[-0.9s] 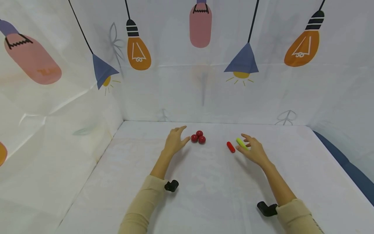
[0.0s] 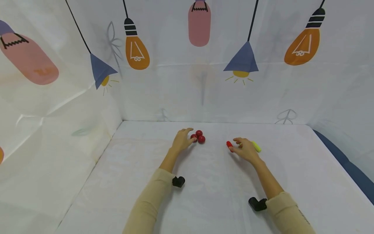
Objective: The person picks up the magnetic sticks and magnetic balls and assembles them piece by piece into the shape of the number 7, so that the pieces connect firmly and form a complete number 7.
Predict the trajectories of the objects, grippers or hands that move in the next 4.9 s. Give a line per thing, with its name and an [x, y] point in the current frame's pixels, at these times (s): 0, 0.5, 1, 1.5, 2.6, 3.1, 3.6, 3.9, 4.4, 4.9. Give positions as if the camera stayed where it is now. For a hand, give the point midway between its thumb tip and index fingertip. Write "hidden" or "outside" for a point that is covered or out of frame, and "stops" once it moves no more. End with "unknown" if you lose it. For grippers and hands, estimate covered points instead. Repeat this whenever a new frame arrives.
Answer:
red magnetic ball: [193, 137] [194, 137] [194, 137] [193, 139] [193, 144] [194, 147] [195, 149] [197, 150] [198, 151] [200, 151]
short red magnetic stick: [230, 146] [231, 146] [230, 147] [230, 146] [231, 147] [232, 147] [232, 147] [232, 147] [229, 149] [224, 151]
left hand: [195, 134] [197, 137] [196, 138] [194, 139] [195, 144] [195, 147] [197, 150] [199, 152] stops
right hand: [234, 145] [232, 148] [232, 149] [233, 149] [233, 151] [235, 152] [236, 151] [235, 151] [232, 153] [227, 155]

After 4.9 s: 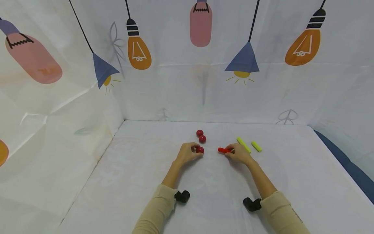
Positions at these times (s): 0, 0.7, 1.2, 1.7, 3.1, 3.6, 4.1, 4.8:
short red magnetic stick: [224, 151] [220, 151] [217, 151] [215, 152] [211, 152] stops
right hand: [227, 154] [223, 154] [219, 154] [217, 155] [214, 156] [214, 154] [215, 144] [208, 137]

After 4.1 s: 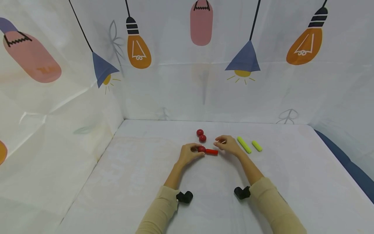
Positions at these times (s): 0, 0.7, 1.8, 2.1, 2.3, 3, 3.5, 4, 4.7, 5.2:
red magnetic ball: [203, 138] [203, 138] [204, 139] [206, 139] [209, 138] [218, 143] [222, 147] [222, 151] stops
right hand: [216, 143] [208, 137] [203, 141] [206, 140] [209, 139] [218, 145] [222, 149] [222, 153] stops

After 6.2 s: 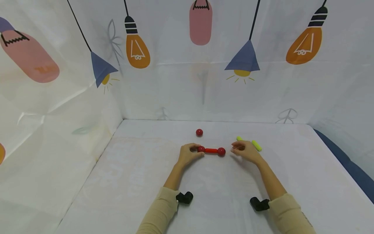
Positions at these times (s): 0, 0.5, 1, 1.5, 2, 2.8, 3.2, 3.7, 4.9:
long yellow magnetic stick: [240, 139] [240, 139] [240, 139] [243, 144] [243, 144] [242, 144] [243, 144] [240, 147] [238, 153]
right hand: [234, 149] [245, 143] [247, 143] [245, 143] [244, 144] [244, 144] [244, 142] [242, 147] [240, 153]

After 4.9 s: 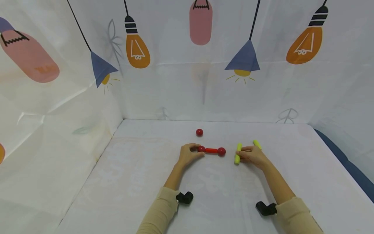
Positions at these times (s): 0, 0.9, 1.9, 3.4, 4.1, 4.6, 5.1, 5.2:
long yellow magnetic stick: [238, 153] [235, 160] [229, 166] [219, 164] stops
right hand: [240, 153] [237, 160] [231, 165] [220, 161] stops

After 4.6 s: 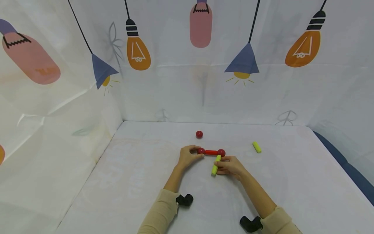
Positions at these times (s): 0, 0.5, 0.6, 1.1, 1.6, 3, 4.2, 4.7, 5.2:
left hand: [203, 152] [203, 153] [203, 153] [203, 153] [203, 152] [213, 163] [220, 165] stops
right hand: [218, 163] [219, 163] [219, 163] [220, 163] [221, 163] [221, 162] [222, 164] [222, 167] [240, 157]

